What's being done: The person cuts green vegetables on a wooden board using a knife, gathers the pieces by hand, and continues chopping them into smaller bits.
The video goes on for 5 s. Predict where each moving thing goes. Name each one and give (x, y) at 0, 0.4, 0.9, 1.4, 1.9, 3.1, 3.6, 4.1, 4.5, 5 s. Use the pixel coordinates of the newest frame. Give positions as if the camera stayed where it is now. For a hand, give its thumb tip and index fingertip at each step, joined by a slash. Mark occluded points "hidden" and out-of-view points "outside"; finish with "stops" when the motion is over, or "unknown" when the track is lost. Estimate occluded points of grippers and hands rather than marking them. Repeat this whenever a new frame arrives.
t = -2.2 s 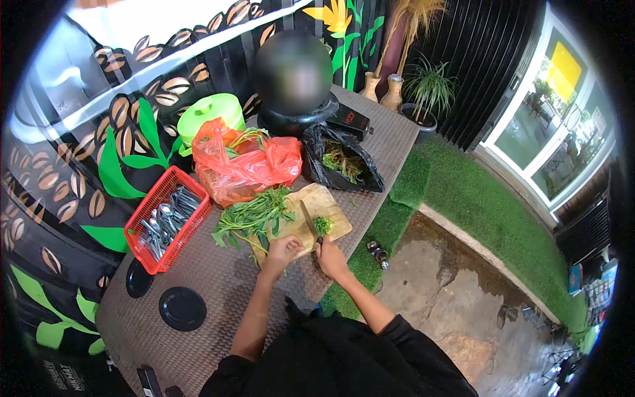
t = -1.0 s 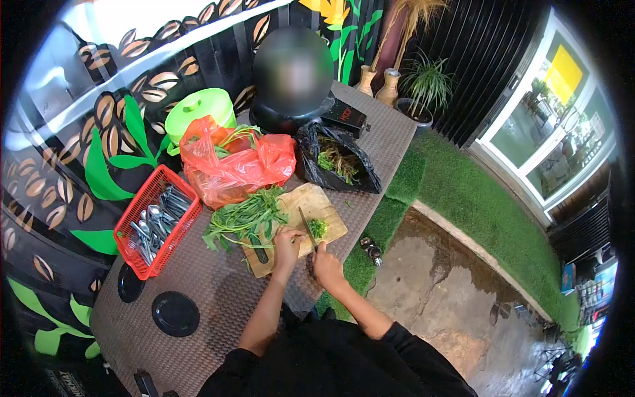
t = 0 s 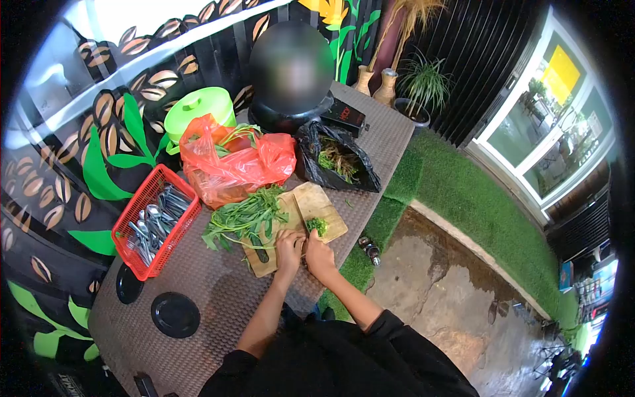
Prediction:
kitchen knife: (303, 218) (307, 224) (301, 218) (306, 228) (301, 218) (299, 220) (303, 231) (302, 227) (308, 227) (303, 224)
right hand: (307, 239)/(314, 236) (315, 242)/(323, 234) (308, 240)/(314, 238) (315, 248)/(323, 242) (305, 238)/(312, 236) (307, 237)/(313, 232) (312, 254)/(318, 247) (312, 248)/(319, 243) stops

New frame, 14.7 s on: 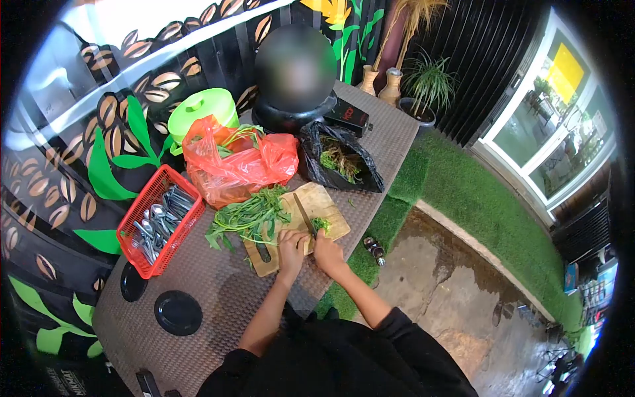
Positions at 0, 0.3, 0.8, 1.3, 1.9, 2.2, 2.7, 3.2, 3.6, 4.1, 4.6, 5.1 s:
right hand: (318, 241)/(322, 236) (319, 244)/(324, 238) (316, 245)/(321, 239) (318, 252)/(326, 246) (314, 244)/(321, 239) (313, 248)/(318, 241) (320, 246)/(329, 240) (319, 251)/(323, 246) (322, 250)/(329, 246) (314, 253)/(321, 247) (317, 242)/(322, 236) (316, 244)/(319, 237)

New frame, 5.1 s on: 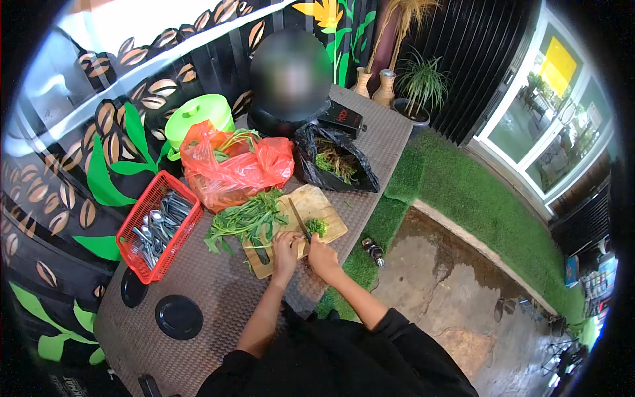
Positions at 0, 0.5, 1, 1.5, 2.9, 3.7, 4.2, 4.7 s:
long green vegetable stalk: (273, 243) (274, 244) (288, 238) (292, 237) stops
right hand: (314, 244)/(317, 237) (314, 256)/(318, 249) (318, 251)/(322, 244) (315, 252)/(319, 246) (310, 245)/(316, 241) (307, 250)/(313, 246) (305, 249)/(312, 242) (306, 254)/(314, 250)

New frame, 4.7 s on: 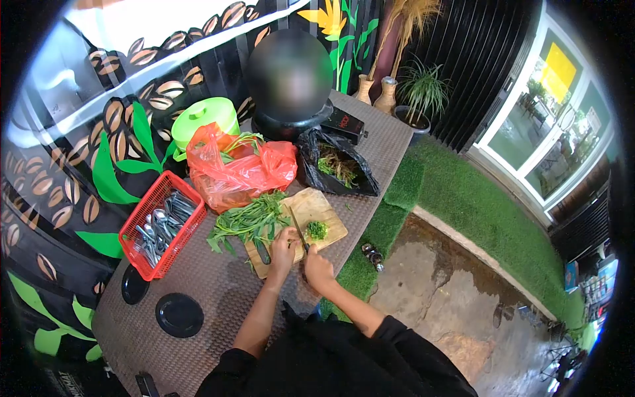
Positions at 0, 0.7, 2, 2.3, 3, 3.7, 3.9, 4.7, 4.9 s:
right hand: (307, 255)/(315, 251) (316, 250)/(325, 245) (312, 254)/(319, 247) (311, 247)/(319, 239) (314, 251)/(318, 244) (311, 250)/(318, 243) (310, 258)/(317, 249) (315, 254)/(322, 247) (318, 249)/(322, 242)

